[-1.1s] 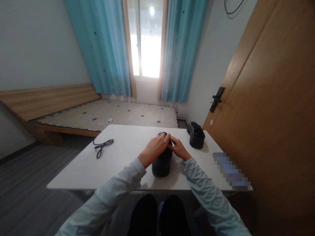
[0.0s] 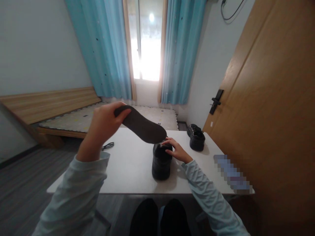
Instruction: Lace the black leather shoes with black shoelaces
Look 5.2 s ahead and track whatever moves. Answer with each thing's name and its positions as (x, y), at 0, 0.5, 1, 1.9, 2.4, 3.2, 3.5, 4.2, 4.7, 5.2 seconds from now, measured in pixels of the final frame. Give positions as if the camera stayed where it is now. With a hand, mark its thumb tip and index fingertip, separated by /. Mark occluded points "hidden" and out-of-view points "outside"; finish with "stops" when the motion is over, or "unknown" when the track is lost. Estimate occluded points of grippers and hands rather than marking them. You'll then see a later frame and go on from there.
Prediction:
black leather shoe: (162, 159) (163, 158) (162, 157) (161, 150) (150, 145) (125, 143) (118, 143) (115, 143) (112, 146) (112, 146)
black leather shoe: (196, 138) (196, 138) (196, 138) (196, 138) (196, 138) (196, 138) (196, 134) (191, 138) (173, 143) (164, 150)
gray insole: (142, 126) (123, 134) (123, 138) (124, 146) (124, 146) hidden hidden hidden hidden hidden
left hand: (130, 110)/(127, 110) (117, 142)/(121, 139) unknown
right hand: (166, 151)/(162, 144) (168, 150)/(163, 142) (167, 149)/(163, 142) (166, 146)/(162, 141) (168, 142)/(166, 138) (182, 138)/(180, 137) (193, 139)/(194, 132) (189, 141)/(185, 138) (170, 149)/(168, 144) (164, 160)/(159, 153)

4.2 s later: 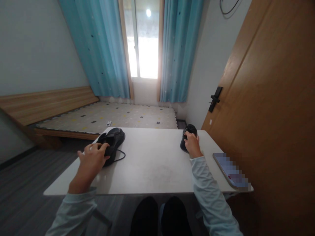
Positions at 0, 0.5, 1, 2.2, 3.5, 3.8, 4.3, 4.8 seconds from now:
black leather shoe: (189, 136) (171, 142) (161, 149) (165, 157) stops
black shoelace: hidden (169, 132) (169, 132) (166, 143) (174, 137) (168, 142) (167, 145) (167, 145)
left hand: (109, 152)/(109, 146) (164, 155)/(166, 141) (161, 141)/(161, 133) (168, 149)/(166, 140) (168, 148)/(168, 142) (167, 148)/(166, 142) (166, 147)/(165, 144) (163, 148)/(165, 149)
right hand: (187, 140)/(183, 136) (167, 148)/(166, 144) (161, 161)/(156, 153) (164, 145)/(165, 144) (181, 130)/(183, 130) (173, 134)/(176, 133) (168, 146)/(168, 146) (175, 146)/(174, 147)

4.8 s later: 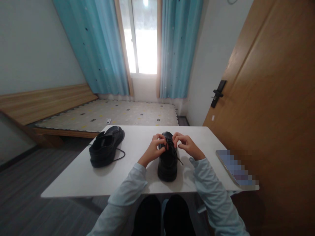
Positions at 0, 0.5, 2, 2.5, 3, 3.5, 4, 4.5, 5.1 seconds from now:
left hand: (164, 148)/(167, 149) (155, 135)/(157, 136) (165, 149)/(168, 146) (164, 148)/(167, 146) (164, 148)/(167, 146) (168, 148)/(168, 145) (166, 145)/(165, 145) (149, 134)/(157, 140) (160, 136)/(159, 139)
right hand: (178, 146)/(177, 148) (173, 144)/(170, 143) (174, 147)/(170, 146) (174, 147)/(169, 146) (172, 148)/(169, 147) (171, 146)/(170, 145) (172, 142)/(173, 141) (187, 134)/(180, 139) (187, 132)/(184, 136)

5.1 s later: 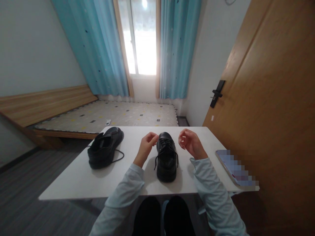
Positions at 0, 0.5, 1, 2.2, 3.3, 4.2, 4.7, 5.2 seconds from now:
left hand: (158, 136)/(157, 140) (165, 144)/(162, 144) (165, 144)/(162, 145) (163, 141)/(161, 143) (165, 144)/(161, 145) (166, 143)/(162, 145) (165, 142)/(161, 144) (163, 140)/(162, 148)
right hand: (185, 132)/(182, 136) (169, 146)/(172, 145) (169, 145)/(172, 145) (173, 141)/(174, 138) (170, 146)/(170, 141) (169, 147)/(167, 143) stops

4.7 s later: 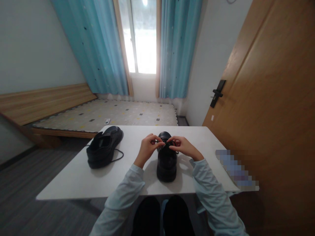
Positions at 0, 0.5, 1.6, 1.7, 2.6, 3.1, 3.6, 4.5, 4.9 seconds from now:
black shoelace: (165, 144) (164, 144) (169, 143) (169, 143) (175, 140) (175, 141) (165, 143) stops
left hand: (165, 142)/(161, 144) (163, 140)/(162, 148) (167, 146)/(162, 142) (166, 145)/(162, 143) (165, 145)/(160, 144) (162, 141)/(160, 143) (162, 142)/(161, 143) (160, 145)/(160, 143) (157, 143)/(159, 143)
right hand: (169, 148)/(167, 143) (169, 148)/(167, 143) (171, 141)/(172, 143) (171, 141)/(172, 142) (182, 132)/(183, 131) (179, 132)/(177, 136) (167, 150)/(167, 143) stops

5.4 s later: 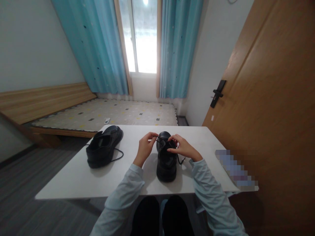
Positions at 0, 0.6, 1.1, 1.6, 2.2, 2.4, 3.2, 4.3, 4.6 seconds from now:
black shoelace: (162, 140) (161, 139) (160, 139) (161, 143) (166, 141) (167, 141) (171, 141) (171, 138) (172, 138)
left hand: (156, 137)/(158, 137) (155, 134)/(156, 134) (153, 134)/(154, 133) (150, 135)/(152, 136) (159, 140)/(160, 138) (162, 141)/(161, 139) (165, 144)/(163, 139) stops
right hand: (168, 150)/(169, 142) (168, 150)/(169, 143) (168, 150)/(169, 143) (168, 150)/(168, 142) (172, 141)/(173, 141) (172, 142)/(172, 142) (174, 139)/(175, 140) (175, 137)/(177, 133) (175, 136)/(175, 134)

